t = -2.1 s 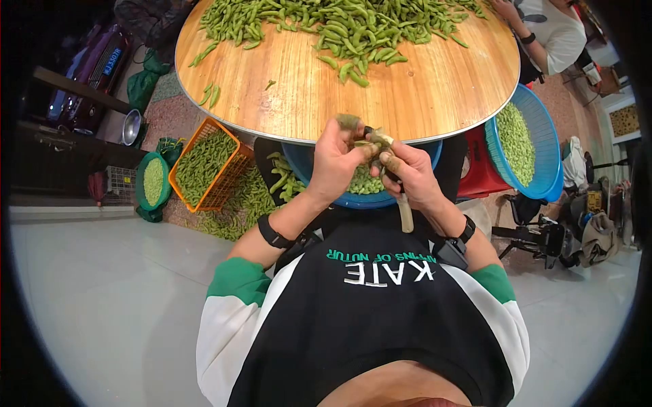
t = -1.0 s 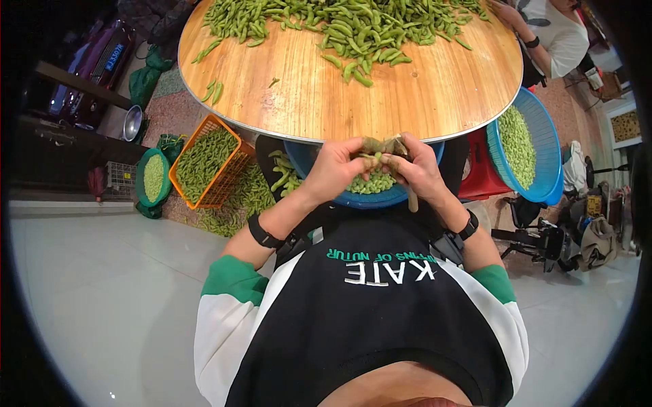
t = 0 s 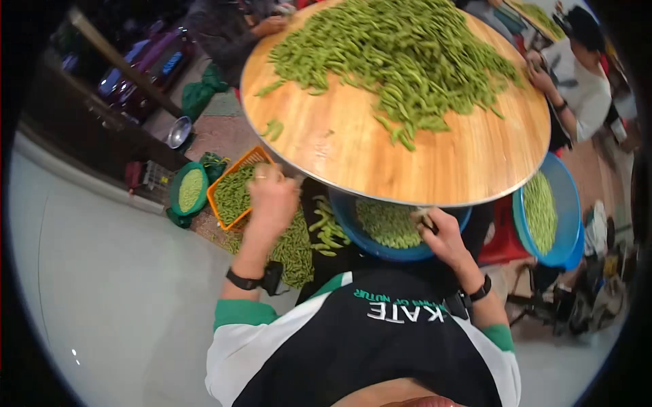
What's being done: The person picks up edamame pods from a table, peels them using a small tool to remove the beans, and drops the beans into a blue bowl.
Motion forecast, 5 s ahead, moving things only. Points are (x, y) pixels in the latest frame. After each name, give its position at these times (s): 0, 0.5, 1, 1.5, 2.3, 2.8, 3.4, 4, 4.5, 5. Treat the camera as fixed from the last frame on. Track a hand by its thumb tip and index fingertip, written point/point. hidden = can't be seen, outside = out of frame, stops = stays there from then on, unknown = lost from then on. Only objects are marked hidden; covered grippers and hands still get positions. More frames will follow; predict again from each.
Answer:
small knife with cream handle: (428, 224) (436, 246) (432, 238) (428, 241) (433, 249) (427, 247) (423, 220) (424, 224) (441, 237) (434, 238)
green edamame pod: (396, 134) (396, 130) (418, 184) (414, 189) (420, 195) (413, 195) (411, 209) hidden hidden hidden
green edamame pod: (406, 142) (406, 142) (406, 142) (406, 142) (406, 142) (406, 142) (406, 142) (406, 142) (411, 146) (423, 186)
left hand: (295, 188)/(289, 186) (397, 133)/(389, 129) (406, 185)/(408, 184) (403, 193)/(409, 192) (408, 203)/(415, 201) (405, 192)/(404, 203) (403, 217)/(402, 216) (318, 203)/(325, 196) (406, 141)/(411, 137) (418, 189)/(419, 189)
right hand: (421, 228)/(422, 223) (419, 219)/(418, 207) (429, 196)/(417, 185) (423, 202)/(411, 193) (434, 203)/(419, 190) (427, 205)/(414, 192) (416, 217)/(421, 202) (419, 227)/(420, 213) (433, 204)/(428, 192) (433, 198)/(421, 185)

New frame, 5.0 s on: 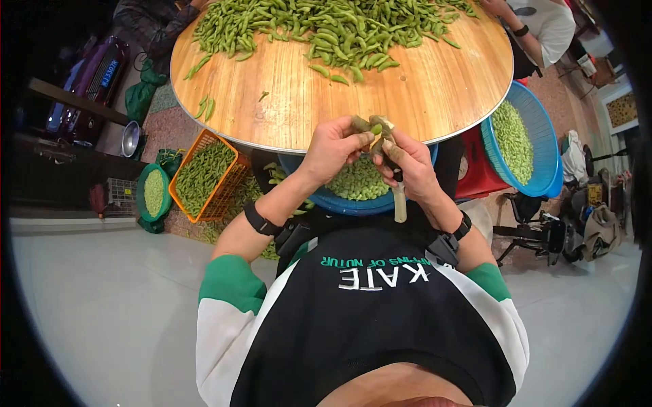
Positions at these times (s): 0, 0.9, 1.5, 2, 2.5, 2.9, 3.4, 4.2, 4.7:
small knife with cream handle: (398, 187) (401, 188) (392, 193) (390, 195) (396, 201) (395, 200) (393, 197) (412, 174) (403, 173)
green edamame pod: (375, 130) (372, 149) (362, 154) (368, 152) (365, 150) (364, 150) (368, 154) hidden hidden
left hand: (369, 134)/(370, 134) (362, 149)/(365, 151) (365, 158)/(362, 158) (365, 162)/(369, 151) (362, 157)/(364, 157) (364, 155)/(365, 153) (365, 164)/(364, 166) (250, 138)/(247, 131) (317, 74)/(322, 68)
right hand: (388, 143)/(372, 130) (388, 147)/(377, 143) (369, 156)/(370, 156) (378, 154)/(372, 154) (375, 165)/(364, 157) (373, 166)/(361, 156) (373, 167)/(368, 158) (403, 151)/(394, 126) (393, 132)/(386, 116)

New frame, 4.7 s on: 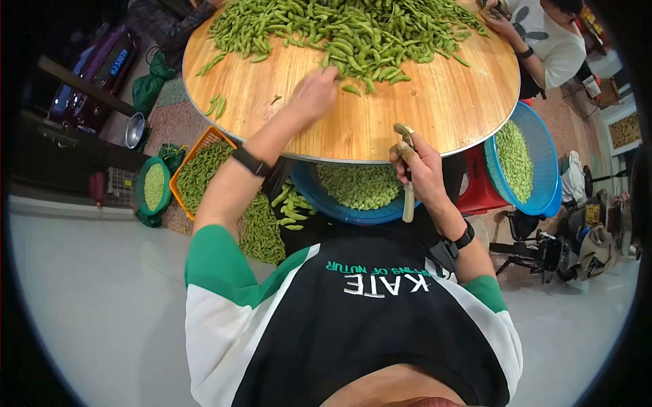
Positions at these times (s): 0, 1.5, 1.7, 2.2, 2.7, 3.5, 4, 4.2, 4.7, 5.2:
small knife with cream handle: (409, 185) (397, 207) (395, 205) (391, 179) (381, 177) (395, 178) (400, 197) (397, 196) (399, 200) (405, 193)
green edamame pod: (334, 75) (375, 148) (376, 147) (374, 163) (356, 186) hidden hidden hidden hidden hidden
green edamame pod: (351, 90) (351, 90) (351, 90) (351, 90) (351, 90) (356, 86) (381, 140) (376, 142) (374, 153) hidden
left hand: (331, 82)/(336, 77) (364, 162)/(366, 149) (366, 157)/(363, 154) (367, 173)/(365, 170) (341, 191)/(340, 188) (355, 87)/(348, 83) (375, 144)/(375, 142) (371, 147)/(373, 145) (369, 149)/(371, 151) (352, 169)/(348, 167)
right hand: (401, 145)/(396, 129) (389, 159)/(376, 149) (387, 162)/(375, 152) (382, 171)/(385, 151) (378, 176)/(378, 164) (383, 177)/(382, 160) (392, 152)/(377, 142) (389, 156)/(374, 149) (385, 168)/(374, 146) (387, 166)/(385, 157)

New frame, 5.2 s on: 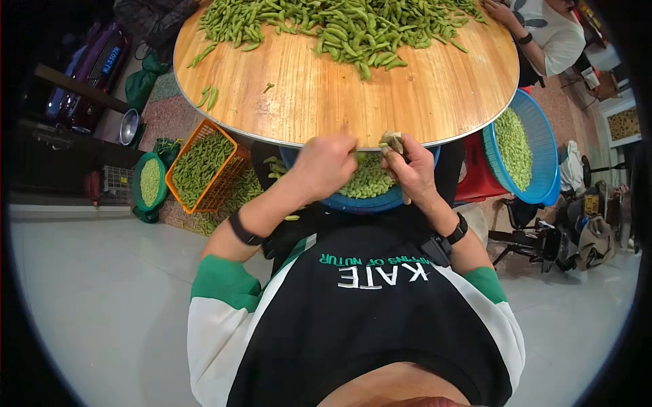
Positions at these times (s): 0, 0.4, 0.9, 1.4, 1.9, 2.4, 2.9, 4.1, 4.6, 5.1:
small knife with cream handle: (403, 181) (399, 161) (409, 177) (401, 183) (403, 188) (397, 187) (400, 184) (411, 181) (406, 181) (401, 183)
green edamame pod: hidden hidden (363, 81) (382, 122) (385, 129) (378, 131) (382, 134) hidden hidden hidden
green edamame pod: (365, 71) (365, 71) (365, 71) (365, 71) (365, 71) (365, 71) (365, 71) (370, 73) (388, 121) (385, 120)
left hand: (348, 157)/(344, 155) (345, 92)/(343, 89) (365, 88)/(368, 84) (374, 130)/(371, 135) (373, 130)/(379, 135) (366, 138)/(364, 137) (375, 135)/(370, 142) (371, 80)/(359, 77) (381, 130)/(380, 127) (378, 127)/(378, 126)
right hand: (384, 153)/(383, 144) (383, 156)/(382, 146) (404, 136)/(393, 121) (395, 138)/(379, 121) (398, 142)/(377, 128) (393, 137)/(376, 124) (386, 143)/(381, 129) (402, 143)/(392, 130) (403, 134)/(387, 128) (397, 137)/(382, 128)

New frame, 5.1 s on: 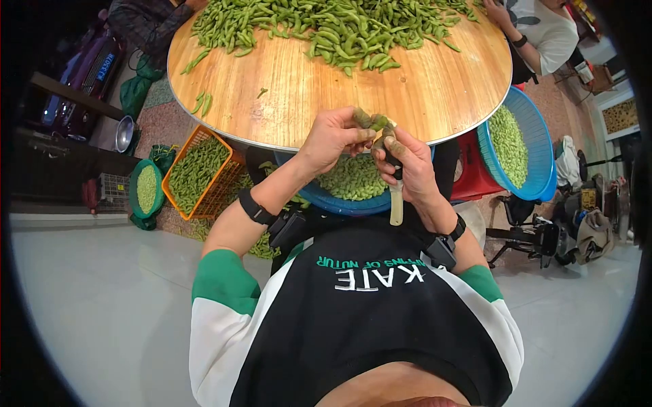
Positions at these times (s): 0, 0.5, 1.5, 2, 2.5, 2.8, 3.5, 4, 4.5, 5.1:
small knife with cream handle: (396, 184) (400, 194) (396, 187) (395, 157) (401, 181) (406, 185) (400, 195) (396, 193) (401, 189) (399, 186)
green edamame pod: (378, 122) (382, 138) (378, 136) (376, 150) (379, 150) (371, 147) (371, 144) (371, 149) (373, 161) (347, 147)
left hand: (372, 130)/(372, 128) (369, 137)/(376, 137) (372, 133)/(370, 150) (375, 149)/(368, 158) (380, 153)/(385, 146) (368, 140)/(373, 136) (367, 149)/(368, 150) (364, 147)/(367, 150) (369, 158)/(371, 161) (345, 153)/(347, 146)
right hand: (391, 139)/(376, 130) (396, 146)/(378, 137) (384, 145)/(376, 141) (382, 150)/(384, 136) (388, 149)/(381, 145) (386, 155)/(380, 146) (384, 156)/(367, 144) (379, 161)/(366, 146) (383, 160)/(379, 156) (378, 156)/(380, 156)

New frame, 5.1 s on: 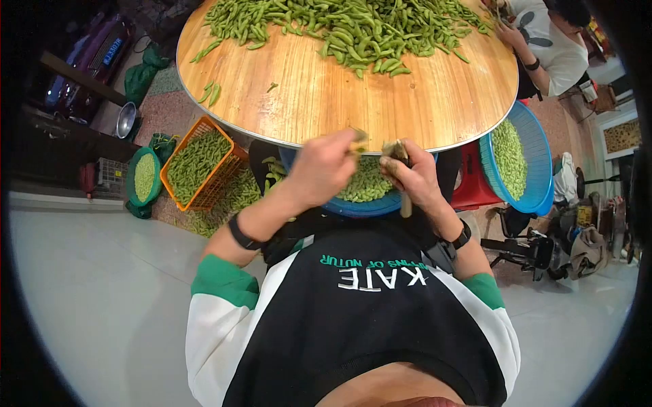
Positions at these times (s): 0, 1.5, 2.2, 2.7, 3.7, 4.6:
small knife with cream handle: (403, 189) (401, 187) (401, 185) (407, 185) (413, 183) (406, 173)
green edamame pod: hidden (387, 124) (392, 121) (391, 121) (396, 134) (385, 166)
left hand: (355, 153)/(357, 146) (377, 128)/(378, 136) (379, 124)/(381, 124) (378, 130)/(380, 118) (387, 144)/(378, 146) (368, 178)/(372, 169)
right hand: (386, 158)/(387, 158) (397, 141)/(381, 123) (397, 137)/(383, 119) (406, 131)/(398, 127) (398, 141)/(398, 125) (399, 168)/(405, 159)

